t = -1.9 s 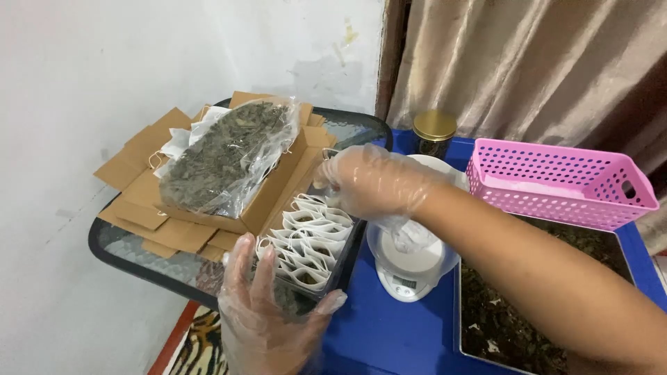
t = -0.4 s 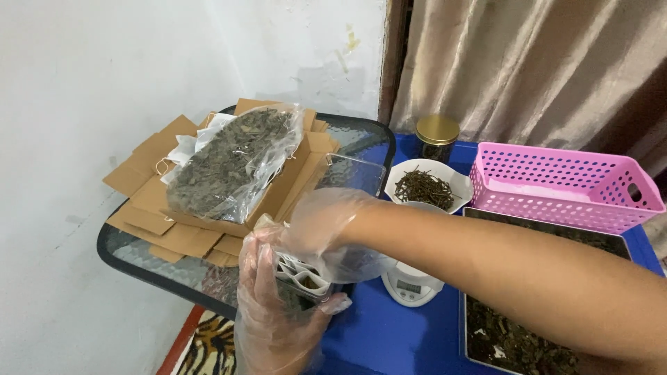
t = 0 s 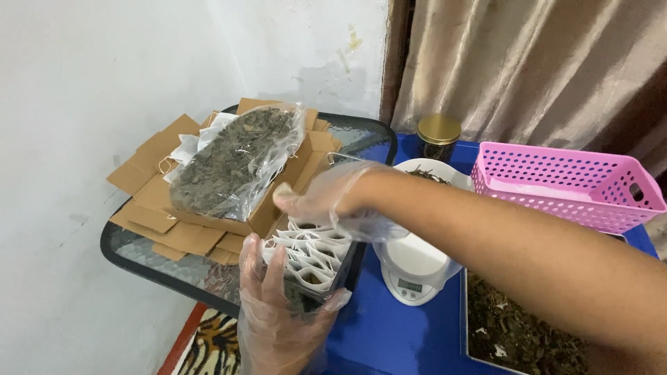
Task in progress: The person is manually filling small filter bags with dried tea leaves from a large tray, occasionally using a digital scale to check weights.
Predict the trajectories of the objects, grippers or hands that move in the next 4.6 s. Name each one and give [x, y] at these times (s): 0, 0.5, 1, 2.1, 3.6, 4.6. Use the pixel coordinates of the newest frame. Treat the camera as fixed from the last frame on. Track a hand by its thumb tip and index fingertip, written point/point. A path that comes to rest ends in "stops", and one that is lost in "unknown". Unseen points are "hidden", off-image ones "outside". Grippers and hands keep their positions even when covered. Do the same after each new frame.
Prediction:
right hand: [264, 192]/[310, 225] [282, 178]/[331, 205] [338, 202]/[371, 205] [321, 165]/[351, 180] [294, 183]/[340, 206] [295, 191]/[340, 215]

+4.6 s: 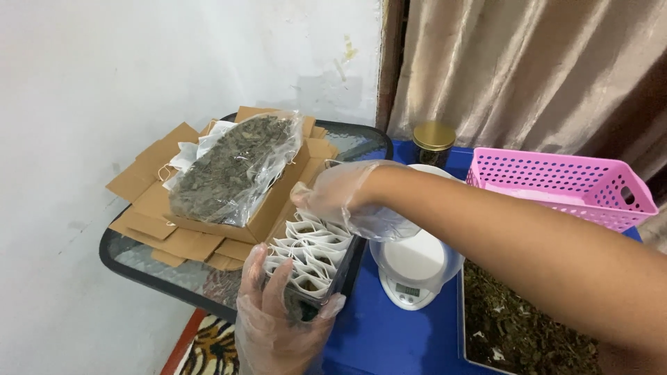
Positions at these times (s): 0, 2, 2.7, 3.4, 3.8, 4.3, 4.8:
small white filter bag: hidden hidden hidden hidden hidden [536, 191] [566, 204]
left hand: [339, 297]/[289, 260] [512, 286]/[524, 299] [535, 295]/[548, 298] [531, 309]/[536, 306] [516, 315]/[527, 317] [535, 308]/[530, 318] [545, 298]/[547, 276]
right hand: [292, 196]/[336, 219] [580, 300]/[579, 290] [583, 281]/[575, 263] [573, 199]/[600, 222] [507, 200]/[507, 205] [536, 186]/[520, 193] [584, 187]/[571, 195]

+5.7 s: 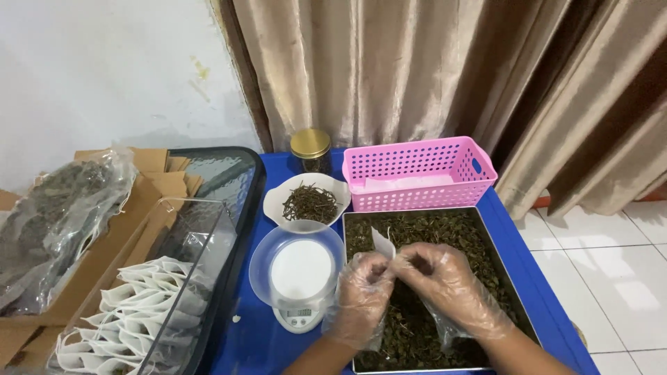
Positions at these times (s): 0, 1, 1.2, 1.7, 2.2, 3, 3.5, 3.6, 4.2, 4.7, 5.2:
small white filter bag: [384, 246] [385, 247] [384, 248] [386, 247] [394, 252] [393, 251] [394, 253] [391, 253] [390, 258] [392, 261] [397, 260]
left hand: [398, 270]/[397, 266] [381, 276]/[369, 256] [391, 269]/[392, 261] [391, 268]/[394, 265] [388, 273]/[392, 265] [387, 262]/[388, 270] [384, 265]/[386, 270] [383, 266]/[385, 269] [390, 258]/[386, 270] [389, 262]/[389, 273] [393, 267]/[395, 268]
right hand: [389, 266]/[386, 271] [398, 258]/[395, 269] [400, 257]/[398, 269] [401, 257]/[400, 271] [402, 256]/[397, 266] [396, 264]/[400, 280] [404, 272]/[391, 260] [407, 273]/[390, 261] [393, 266]/[397, 259] [395, 270]/[400, 264] [397, 269]/[391, 244]

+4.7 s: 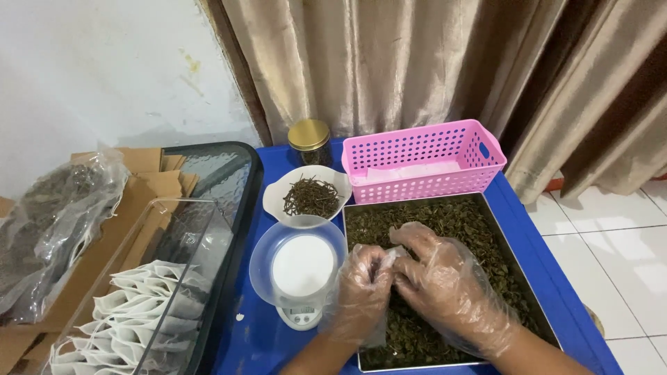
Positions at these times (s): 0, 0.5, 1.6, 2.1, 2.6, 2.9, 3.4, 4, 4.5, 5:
small white filter bag: [393, 257] [398, 256] [401, 261] [401, 266] [400, 285] [396, 282] [393, 274] [388, 266] stops
left hand: [390, 259]/[390, 270] [394, 264]/[396, 265] [376, 270]/[386, 271] [383, 270]/[387, 272] [415, 295]/[417, 267] [403, 287]/[409, 271] [409, 274]/[405, 282] [399, 272]/[392, 258] stops
right hand: [396, 267]/[400, 261] [399, 266]/[392, 239] [407, 260]/[417, 262] [407, 262]/[405, 264] [406, 280]/[398, 280] [421, 286]/[403, 285] [427, 269]/[406, 268] [420, 306]/[408, 282] [415, 297]/[407, 274] [421, 274]/[410, 274]

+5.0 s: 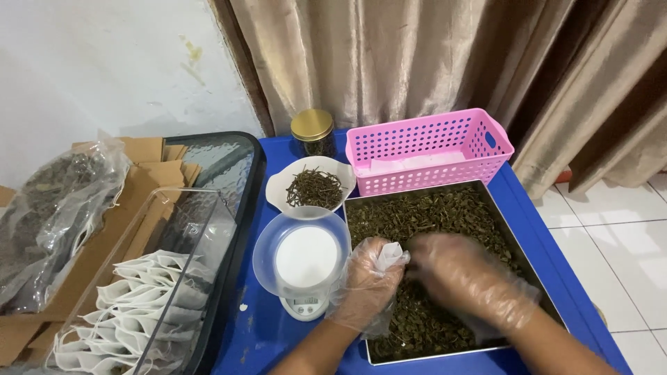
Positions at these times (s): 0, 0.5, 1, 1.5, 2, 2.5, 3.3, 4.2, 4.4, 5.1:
small white filter bag: [391, 256] [391, 257] [394, 259] [396, 261] [400, 266] stops
pinch of dried tea leaves: hidden [413, 272] [431, 243] [423, 246] [416, 252] [416, 256] [414, 256] [414, 254] [410, 257] [409, 258]
left hand: [406, 261]/[396, 251] [403, 258]/[396, 256] [402, 257]/[393, 251] [408, 261]/[400, 260] [409, 268]/[402, 270] [409, 269]/[407, 271] [413, 269]/[405, 266] [408, 272]/[407, 265] [412, 272]/[408, 269] [409, 271]/[403, 274]
right hand: [425, 267]/[414, 266] [416, 277]/[406, 275] [435, 248]/[424, 236] [429, 251]/[419, 238] [423, 262]/[411, 250] [424, 260]/[410, 251] [424, 251]/[411, 248] [422, 249]/[414, 243] [415, 254]/[410, 248] [418, 252]/[410, 249]

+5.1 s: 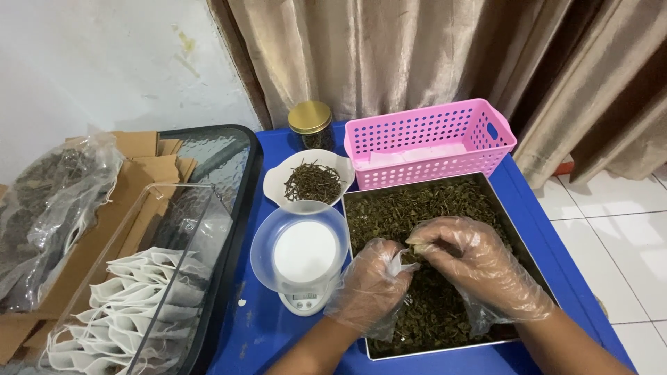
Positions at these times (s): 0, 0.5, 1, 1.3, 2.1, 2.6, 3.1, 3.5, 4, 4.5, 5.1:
left hand: [410, 267]/[404, 270] [415, 264]/[404, 266] [411, 266]/[403, 269] [407, 268]/[402, 267] [414, 264]/[409, 267] [415, 263]/[406, 263] [415, 262]/[408, 260] [412, 261]/[410, 261] [401, 258]/[406, 257] [416, 263]/[410, 266] [418, 261]/[416, 253]
right hand: [420, 247]/[411, 245] [415, 251]/[412, 249] [411, 251]/[410, 251] [412, 252]/[405, 250] [411, 256]/[410, 255] [414, 247]/[411, 254] [430, 228]/[426, 234] [411, 251]/[402, 239] [406, 258]/[397, 245] [418, 251]/[407, 247] [411, 262]/[404, 253]

